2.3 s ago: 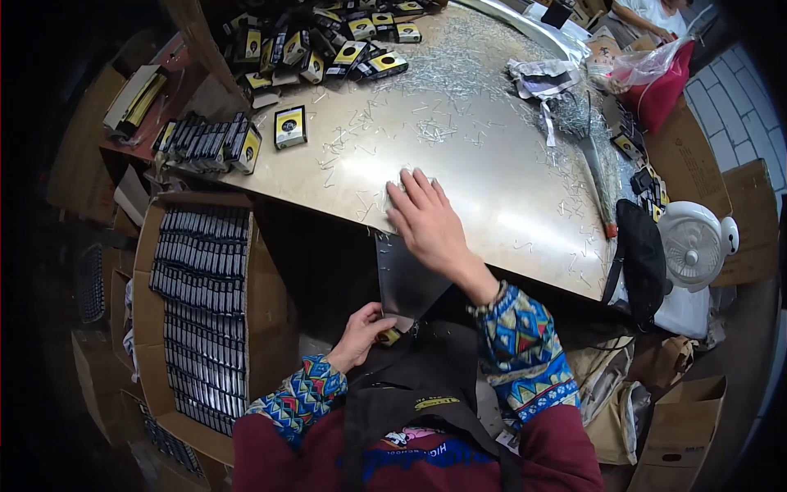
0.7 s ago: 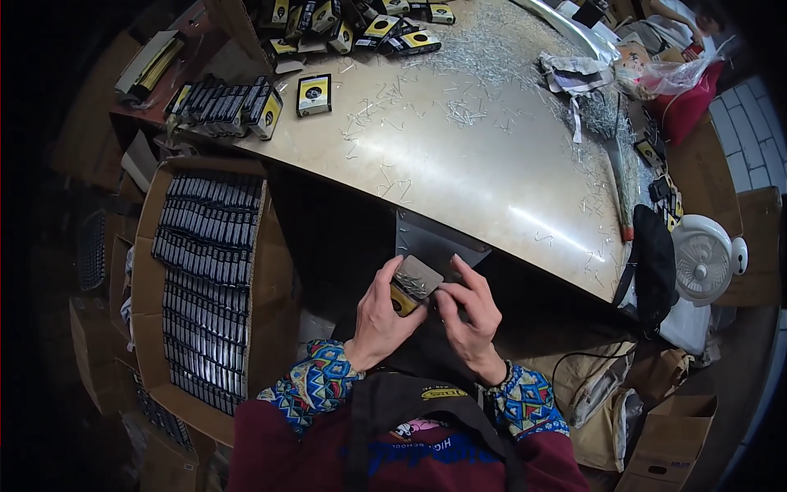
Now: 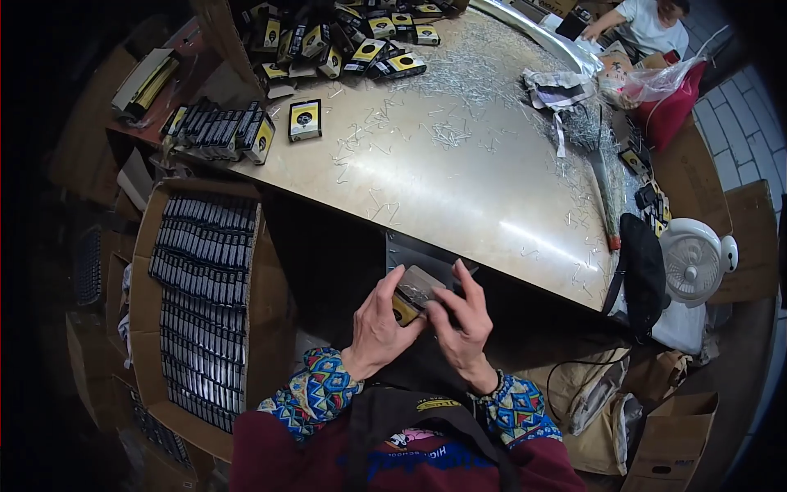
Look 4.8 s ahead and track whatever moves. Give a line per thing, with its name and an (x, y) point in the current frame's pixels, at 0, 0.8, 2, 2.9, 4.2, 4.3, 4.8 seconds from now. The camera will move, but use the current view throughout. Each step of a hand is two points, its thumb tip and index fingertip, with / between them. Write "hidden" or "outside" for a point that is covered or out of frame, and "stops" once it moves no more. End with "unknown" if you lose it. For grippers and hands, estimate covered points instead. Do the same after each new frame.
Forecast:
small black and yellow box: (412, 299) (408, 283) (280, 140) hidden (273, 128) stops
small black and yellow box: (365, 55) (365, 55) (365, 55) (374, 57) (397, 337) (395, 338) (388, 332)
left hand: (426, 314)/(402, 268) (416, 292)/(400, 268) (304, 154)/(259, 123) (386, 58)/(364, 35) (395, 322)/(400, 317) (395, 323)/(398, 317) (395, 339)/(378, 304)
right hand: (431, 300)/(437, 285) (417, 291)/(421, 273) (296, 135)/(302, 98) (469, 159)/(469, 138) (413, 262)/(426, 229) (423, 279)/(427, 247) (403, 339)/(394, 318)

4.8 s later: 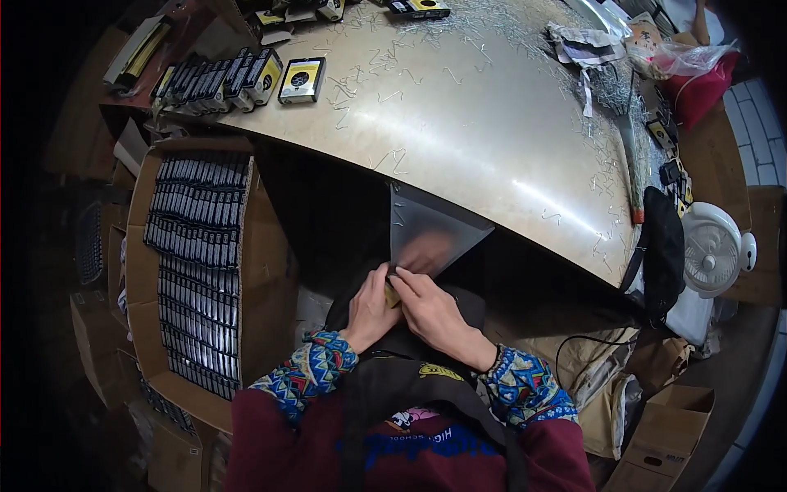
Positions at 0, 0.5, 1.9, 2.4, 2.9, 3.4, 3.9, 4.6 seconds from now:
small black and yellow box: (301, 80) (301, 80) (301, 81) (295, 77) (289, 72) (282, 67) stops
small black and yellow box: (392, 292) (395, 280) (328, 93) (296, 64) stops
small black and yellow box: (421, 7) (421, 7) (421, 7) (421, 7) (421, 48) (421, 108) (342, 227) (402, 303)
bunch of silver paper clips: hidden hidden hidden hidden hidden (509, 132) (491, 162) (413, 248)
left hand: (400, 299)/(382, 261) (408, 288)/(387, 250) (334, 114)/(330, 89) (306, 94)/(293, 49) (426, 18)/outside (405, 134)/(406, 86) (328, 199)/(344, 193) (404, 285)/(402, 272)
right hand: (408, 300)/(399, 277) (406, 287)/(407, 265) (304, 66)/(321, 28) (429, 87)/(429, 63) (435, 54)/(437, 32) (496, 148)/(490, 120) (507, 169)/(507, 141) (441, 238)/(434, 201)

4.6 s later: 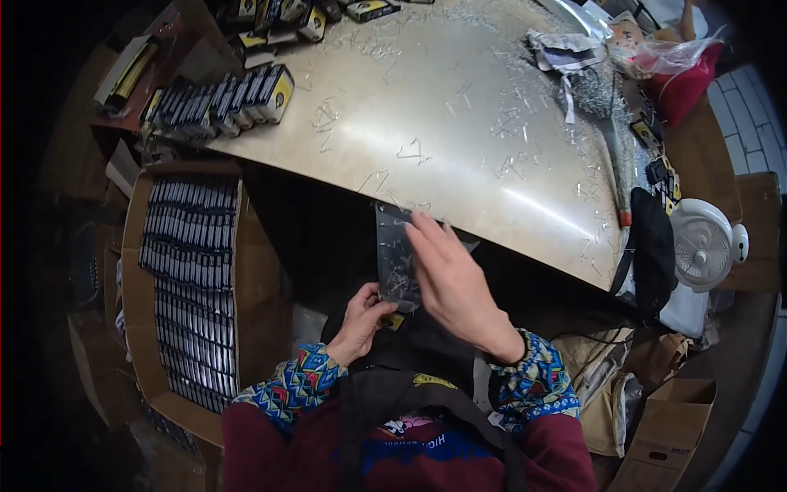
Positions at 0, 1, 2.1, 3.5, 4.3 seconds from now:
small black and yellow box: (392, 320) (381, 300) (389, 275) (284, 104) (284, 104)
small black and yellow box: hidden hidden hidden (284, 39) (386, 309)
left hand: (393, 302)/(391, 289) (392, 310)/(372, 277) (401, 285)/(383, 255) (300, 38)/(302, 32) (391, 299)/(392, 284)
right hand: (424, 257)/(415, 222) (390, 313)/(390, 293) (406, 283)/(403, 270) (505, 139)/(504, 111) (441, 158)/(447, 133)

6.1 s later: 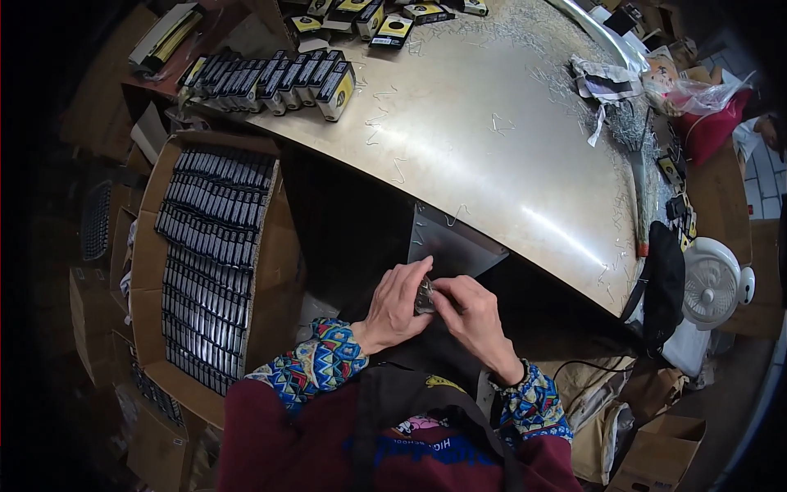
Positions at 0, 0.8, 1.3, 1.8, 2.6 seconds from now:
small black and yellow box: (423, 295) (458, 249) (458, 254) (450, 247) (454, 254)
left hand: (429, 304)/(425, 255) (449, 289)/(433, 226) (453, 279)/(446, 231) (458, 276)/(438, 223) (455, 272)/(449, 225)
right hand: (433, 295)/(435, 283) (502, 240)/(502, 235) (502, 228)/(497, 211) (483, 255)/(482, 249) (460, 265)/(463, 244)

